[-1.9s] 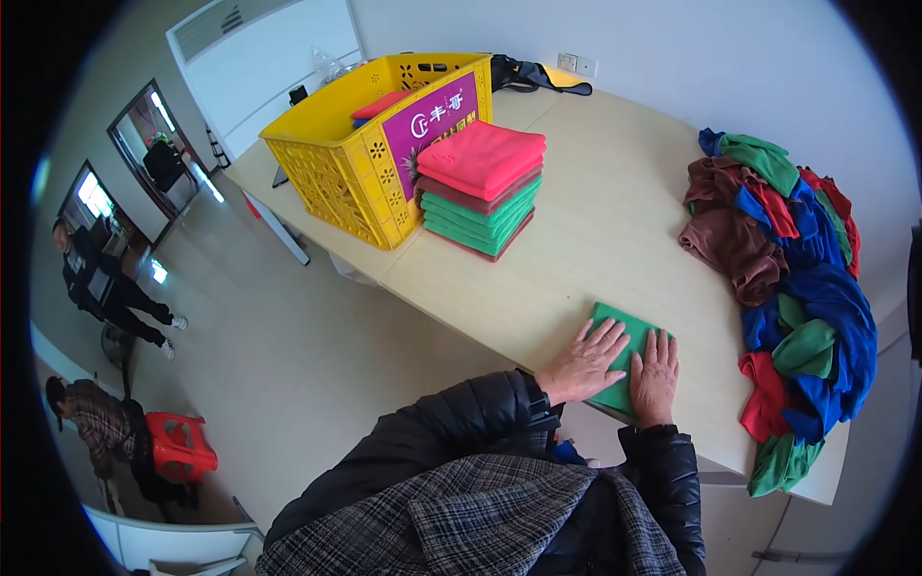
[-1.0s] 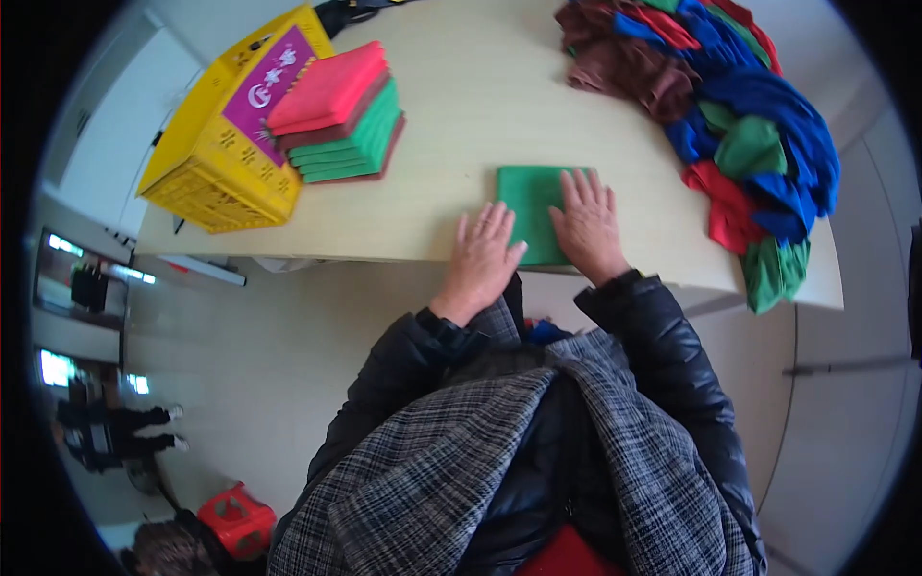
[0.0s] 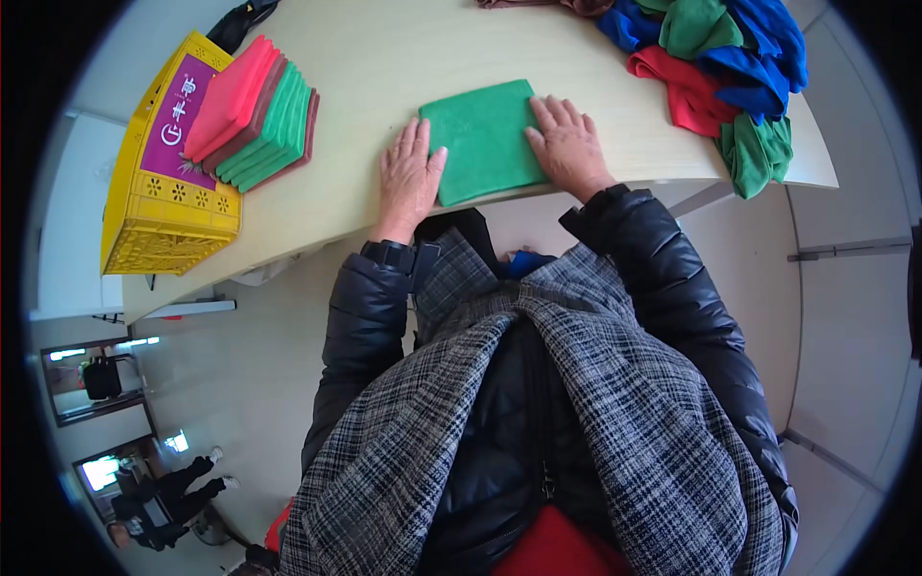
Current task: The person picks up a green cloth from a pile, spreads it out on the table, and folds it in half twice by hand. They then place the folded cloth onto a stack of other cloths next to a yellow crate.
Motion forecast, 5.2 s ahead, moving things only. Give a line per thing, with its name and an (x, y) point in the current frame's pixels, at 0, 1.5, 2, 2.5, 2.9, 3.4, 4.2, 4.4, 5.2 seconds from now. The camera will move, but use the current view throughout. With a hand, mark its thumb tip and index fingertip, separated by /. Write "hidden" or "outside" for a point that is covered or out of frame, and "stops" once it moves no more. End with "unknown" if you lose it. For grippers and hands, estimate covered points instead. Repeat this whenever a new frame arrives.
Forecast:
green cloth: (484, 141) (483, 142) (473, 162) (419, 226) (201, 67) (230, 79) (212, 94) stops
green cloth: (697, 26) (697, 26) (697, 26) (697, 26) (697, 26) (697, 26) (700, 26) (695, 25) (509, 6)
left hand: (445, 152)/(424, 122) (480, 140)/(460, 108) (418, 214)/(402, 198) (378, 225)/(388, 210) (169, 83)/(183, 70) (185, 108)/(198, 97) (266, 202)/(285, 191) (327, 208)/(345, 203) (350, 202)/(366, 200)
right hand: (528, 132)/(535, 97) (482, 127)/(492, 92) (472, 149)/(477, 109) (465, 183)/(459, 148) (524, 161)/(521, 131) (521, 164)/(518, 129) (725, 43)/(729, 46) (727, 37)/(722, 42) outside

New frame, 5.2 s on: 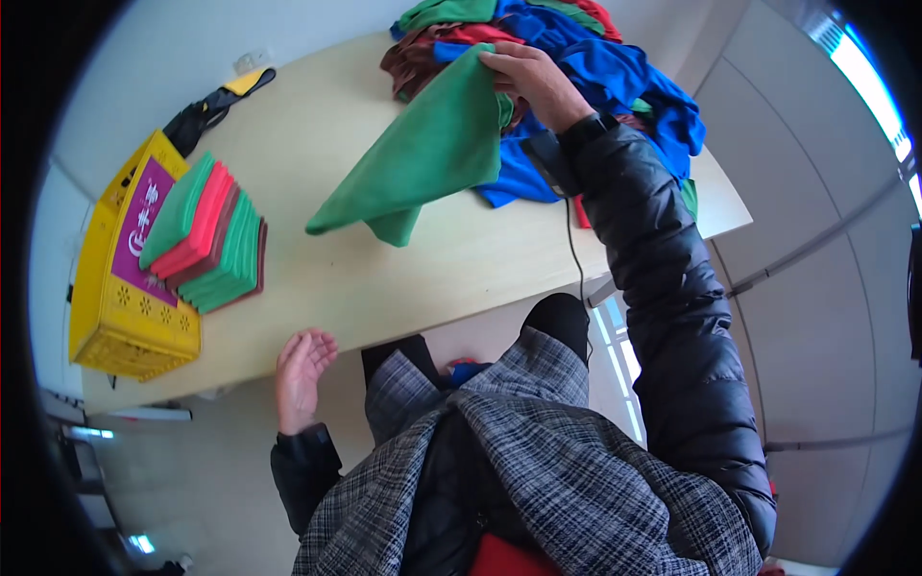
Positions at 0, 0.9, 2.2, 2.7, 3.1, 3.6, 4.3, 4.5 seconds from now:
green cloth: (425, 151) (418, 275) (386, 289) (390, 285) (363, 281) (320, 251) (371, 243) (389, 261)
blue cloth: (519, 173) (506, 165) (600, 133) stops
left hand: (303, 336)/(317, 333) (377, 311)/(381, 299) (333, 301)/(328, 296) (396, 278)/(382, 267) (302, 235)/(294, 231) (201, 206)/(200, 203) (221, 230)/(216, 212) (263, 237)/(247, 219)
right hand: (486, 51)/(471, 55) (500, 175)/(505, 143) (427, 229)/(416, 210) (406, 215)/(407, 209) (415, 221)/(410, 211) (462, 168)/(457, 163) (569, 114)/(557, 113) (547, 147)/(536, 144)

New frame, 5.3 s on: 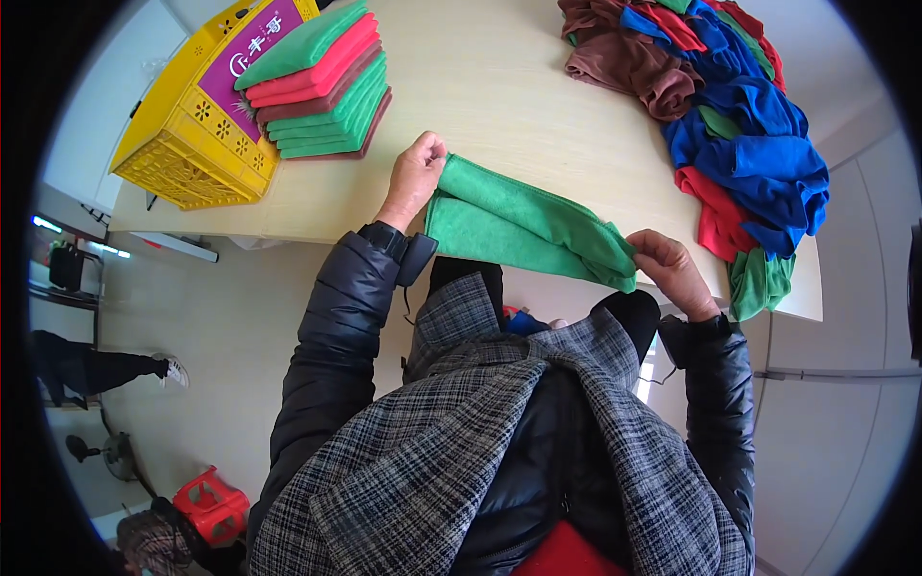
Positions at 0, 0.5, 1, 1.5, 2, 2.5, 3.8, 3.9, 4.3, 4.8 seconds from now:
green cloth: (527, 225) (525, 228) (523, 221) (528, 219) (550, 198) (598, 137) (704, 168) (699, 180) (539, 196) (514, 185)
left hand: (440, 158)/(442, 150) (450, 165)/(445, 167) (443, 153)/(434, 152) (422, 140)/(413, 141) (408, 115)/(394, 118) (376, 17)/(384, 4) (597, 135)/(590, 121) (589, 186)/(582, 179) (458, 247)/(453, 253) (413, 248)/(409, 261)
right hand: (634, 257)/(624, 247) (628, 267)/(619, 254) (635, 261)/(625, 249) (653, 242)/(654, 235) (716, 221)/(727, 218) (796, 134)/(794, 111) (852, 92)/(846, 82) (811, 45)/(802, 40) (536, 77)/(529, 72) (458, 119)/(458, 89)

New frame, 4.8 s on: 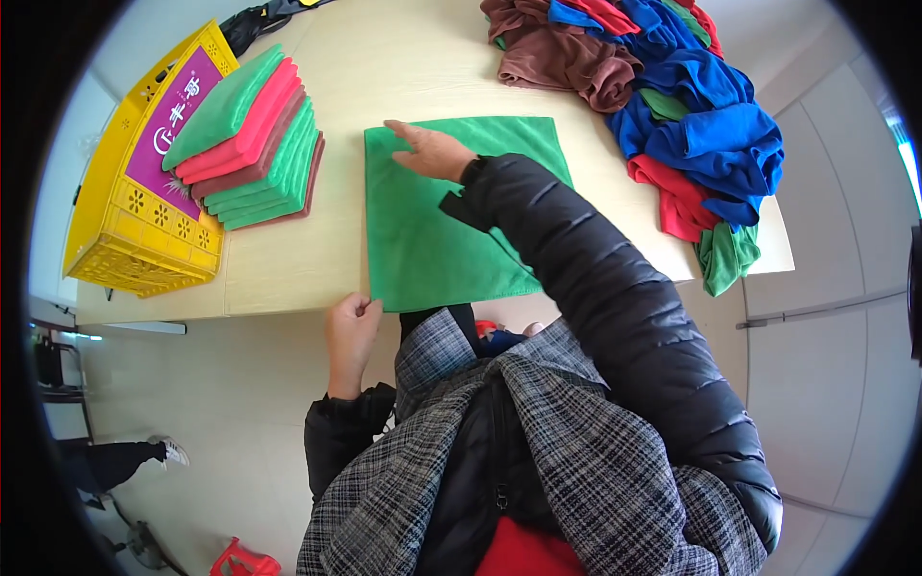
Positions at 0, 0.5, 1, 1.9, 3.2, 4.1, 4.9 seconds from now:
green cloth: (464, 216) (465, 212) (467, 207) (478, 207) (481, 198) (474, 209) (469, 239)
left hand: (376, 301)/(376, 314) (420, 171)/(412, 146) (409, 158)/(393, 129) (400, 285)/(386, 244) (516, 143)/(510, 112) (410, 259)/(404, 215) (358, 313)/(356, 304)
right hand: (394, 157)/(388, 124) (477, 154)/(485, 123) (516, 138)/(528, 112) (589, 235)/(602, 205) (513, 280)/(519, 236) (523, 274)/(525, 233) (584, 292)/(571, 273)

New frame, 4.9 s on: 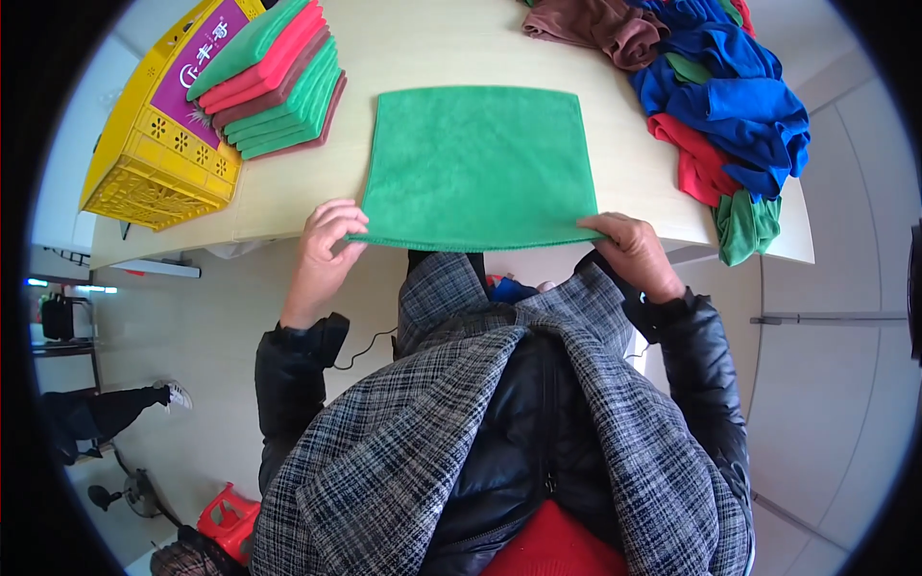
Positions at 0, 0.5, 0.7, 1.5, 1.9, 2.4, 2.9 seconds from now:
green cloth: (478, 164) (476, 138) (480, 138) (477, 140) (481, 149) (484, 155) (488, 155)
left hand: (360, 231)/(359, 221) (382, 109)/(370, 117) (386, 113)/(371, 124) (368, 180)/(358, 178) (367, 193)/(355, 192) (360, 201)/(353, 195) (468, 177)/(472, 144)
right hand: (595, 234)/(582, 213) (564, 104)/(568, 115) (571, 108)/(574, 119) (582, 166)/(582, 144) (591, 181)/(584, 165) (595, 186)/(591, 169) (480, 176)/(491, 142)

